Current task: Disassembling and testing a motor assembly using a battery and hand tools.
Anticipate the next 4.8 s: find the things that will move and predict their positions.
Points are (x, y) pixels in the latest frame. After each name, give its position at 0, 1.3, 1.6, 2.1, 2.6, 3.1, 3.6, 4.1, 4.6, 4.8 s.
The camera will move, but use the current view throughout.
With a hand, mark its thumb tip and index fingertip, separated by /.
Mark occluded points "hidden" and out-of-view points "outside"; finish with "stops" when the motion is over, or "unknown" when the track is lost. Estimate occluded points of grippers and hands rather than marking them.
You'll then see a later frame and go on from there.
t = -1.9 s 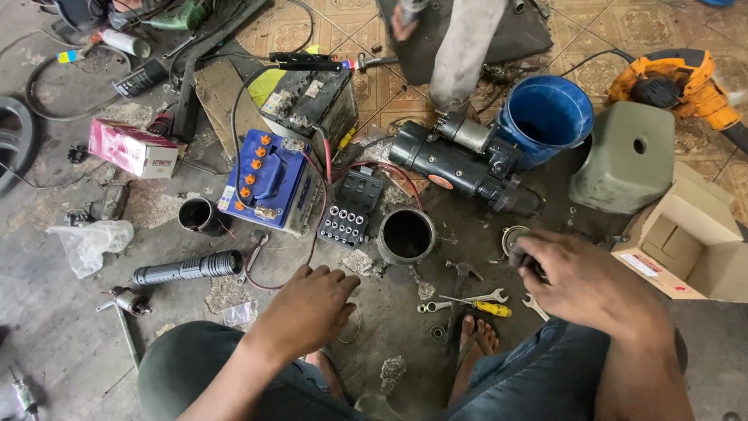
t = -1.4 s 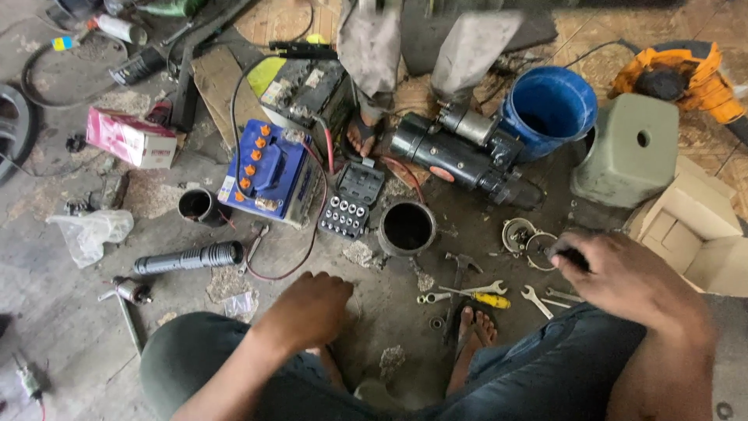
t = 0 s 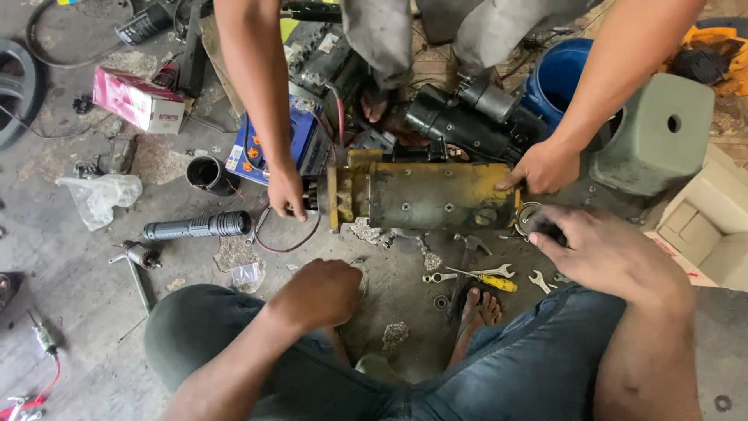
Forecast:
large yellow starter motor: (415, 194) (391, 192) (378, 195) (370, 197) (371, 193) (377, 199) (366, 193) (415, 202) (410, 205) (406, 204)
thin dark red battery cable: (304, 241) (304, 241) (304, 241) (262, 241) (152, 231) (145, 189) (535, 131) (478, 118) (432, 107) (435, 103)
left hand: (350, 294)/(348, 288) (377, 219)/(369, 201) (263, 232)/(270, 240) (224, 251)/(236, 249) (150, 241)/(165, 253) (69, 192)/(112, 202) (510, 152)/(503, 128) (413, 205)/(415, 183) (406, 195)/(389, 183) (415, 191)/(392, 166)
right hand: (540, 237)/(543, 220) (443, 193)/(440, 173) (420, 183)/(421, 172) (397, 173)/(397, 165) (400, 171)/(398, 162) (410, 169)/(402, 155) (593, 70)/(560, 41) unknown

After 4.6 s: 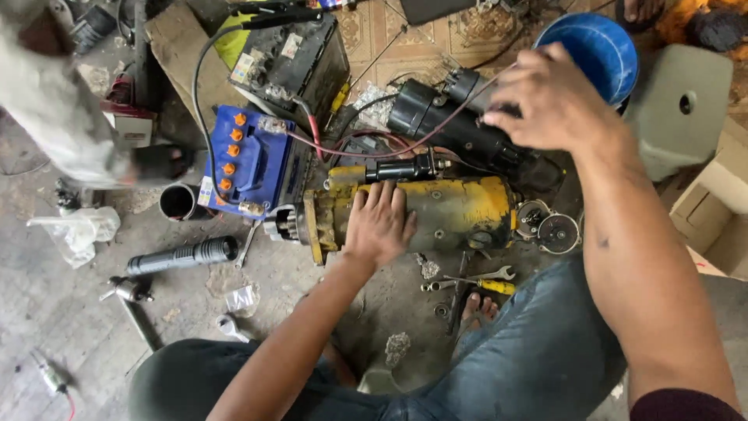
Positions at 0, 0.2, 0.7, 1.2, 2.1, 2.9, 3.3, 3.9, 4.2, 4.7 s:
thin dark red battery cable: (442, 126) (444, 113) (460, 127) (440, 150) (441, 157) (456, 128) (435, 135) (463, 119) stops
left hand: (414, 212)/(393, 196) (424, 207)/(395, 176) (425, 222)/(403, 182) (424, 217)/(402, 180) (425, 212)/(405, 177) (426, 211)/(404, 176) (422, 209)/(404, 178) stops
right hand: (488, 121)/(491, 112) (495, 134)/(502, 125) (487, 138)/(489, 136) (466, 149)/(467, 142) (459, 168)/(464, 165) (458, 165)/(462, 156) (458, 130)/(462, 121) (452, 161)/(456, 155) (457, 164)/(462, 162) (464, 168)/(470, 167)

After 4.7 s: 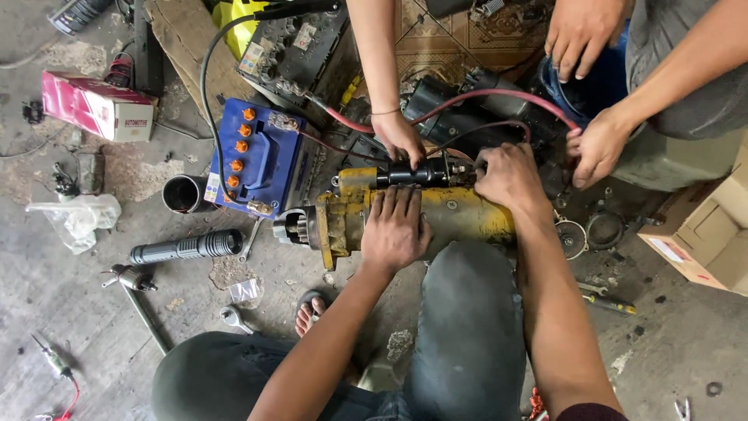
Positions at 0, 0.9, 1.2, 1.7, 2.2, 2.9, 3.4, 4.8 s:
thin dark red battery cable: (479, 127) (488, 129) (484, 115) (482, 114) (485, 122) (483, 123) (497, 120) (482, 133)
left hand: (423, 217)/(417, 189) (413, 216)/(417, 199) (413, 215)/(416, 198) (413, 213)/(416, 198) (415, 215)/(414, 202) (416, 217)/(410, 204) (413, 211)/(409, 199) (319, 282)/(314, 263)
right hand: (480, 174)/(485, 173) (473, 175)/(477, 175) (477, 173)/(486, 170) (479, 176)/(488, 170) (478, 182)/(489, 175) (479, 175)/(492, 174) (475, 169)/(482, 168) (476, 160)/(479, 155)

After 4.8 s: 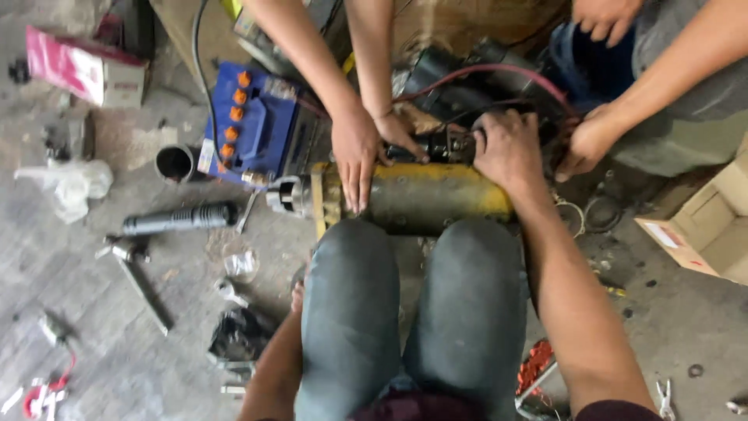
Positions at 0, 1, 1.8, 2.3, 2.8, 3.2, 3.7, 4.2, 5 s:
thin dark red battery cable: (485, 106) (494, 102) (487, 119) (498, 115) (504, 118) (494, 126) (470, 131) (464, 144) (475, 143)
short thin yellowish jumper wire: hidden hidden (416, 43) (449, 76) (460, 73) (466, 91) (445, 102) (445, 113) (446, 100)
left hand: (313, 257)/(309, 238) (304, 244)/(301, 245) (457, 112)/(453, 107) (475, 117)/(473, 110) (488, 111)/(485, 104) (479, 121)/(473, 115) (456, 128)/(448, 127) (453, 135)/(443, 137) (465, 127)/(455, 128)
right hand: (478, 134)/(481, 129) (478, 128)/(483, 126) (492, 128)/(494, 126) (501, 122)/(502, 125) (516, 119)/(512, 128) (507, 129)/(506, 133) (487, 135)/(498, 138) (473, 151)/(481, 152) (482, 146)/(490, 141)

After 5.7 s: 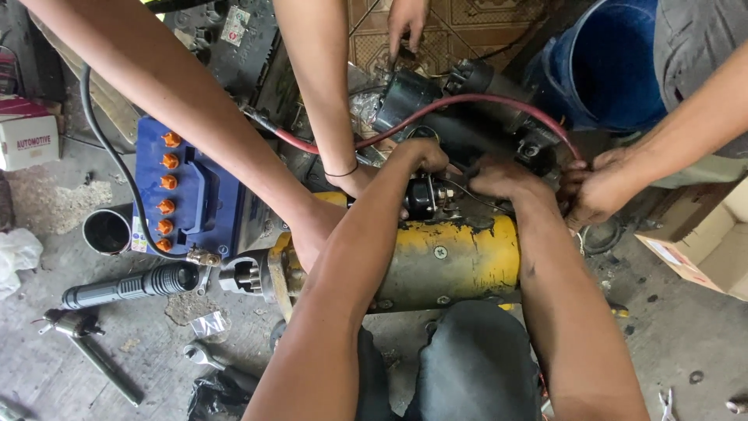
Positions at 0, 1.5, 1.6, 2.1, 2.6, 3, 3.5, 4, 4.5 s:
thin dark red battery cable: (459, 171) (502, 123) (516, 130) (474, 151) (447, 163) (464, 166) (475, 162) (472, 163) (475, 175)
short thin yellowish jumper wire: (425, 129) (462, 134) (462, 133) (461, 130) (456, 137) (458, 147) (450, 170) (452, 168) (455, 173)
left hand: (454, 181)/(435, 163) (434, 136)/(423, 137) (427, 128)/(423, 131) (447, 129)/(439, 128) (461, 144)/(459, 135) (450, 154)/(447, 148) (446, 161)/(439, 145) (447, 158)/(439, 142) (447, 161)/(443, 154)
right hand: (478, 181)/(479, 174) (502, 132)/(495, 122) (502, 126)/(499, 118) (467, 160)/(471, 158) (464, 171)/(463, 169) (464, 181)/(469, 170) (485, 173)/(471, 162) (482, 170)/(474, 165) (475, 188)/(474, 185)

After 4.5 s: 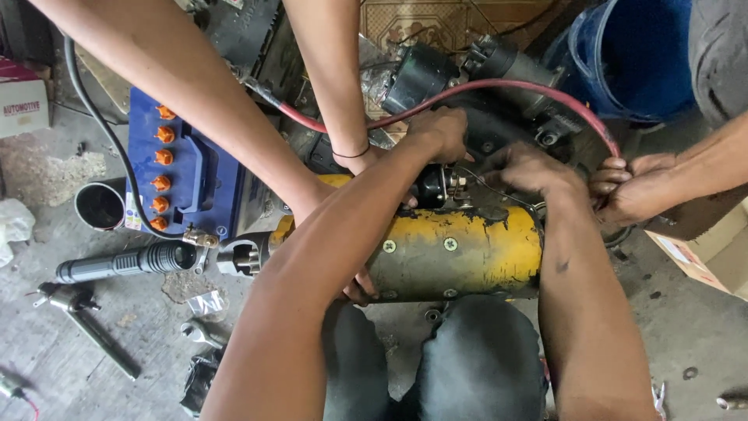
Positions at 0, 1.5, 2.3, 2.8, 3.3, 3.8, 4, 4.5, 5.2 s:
thin dark red battery cable: (485, 167) (482, 171) (483, 174) (488, 169) (484, 178) (455, 174) (454, 176) (456, 176) (460, 172)
short thin yellowish jumper wire: (465, 165) (467, 171) (469, 172) (473, 167) (466, 176) (452, 157) stops
left hand: (459, 152)/(454, 143) (462, 149)/(457, 142) (459, 147)/(455, 148) (465, 146)/(459, 148) (458, 150)/(452, 154) (448, 155)/(441, 153) (454, 155)/(443, 154) (449, 159)/(444, 162) (450, 161)/(447, 161)
right hand: (485, 181)/(483, 178) (490, 173)/(488, 174) (498, 181)/(500, 180) (493, 174)/(502, 179) (495, 178)/(498, 179) (470, 181)/(466, 178) (476, 182)/(471, 173) (473, 187)/(471, 185) (474, 187)/(473, 187)

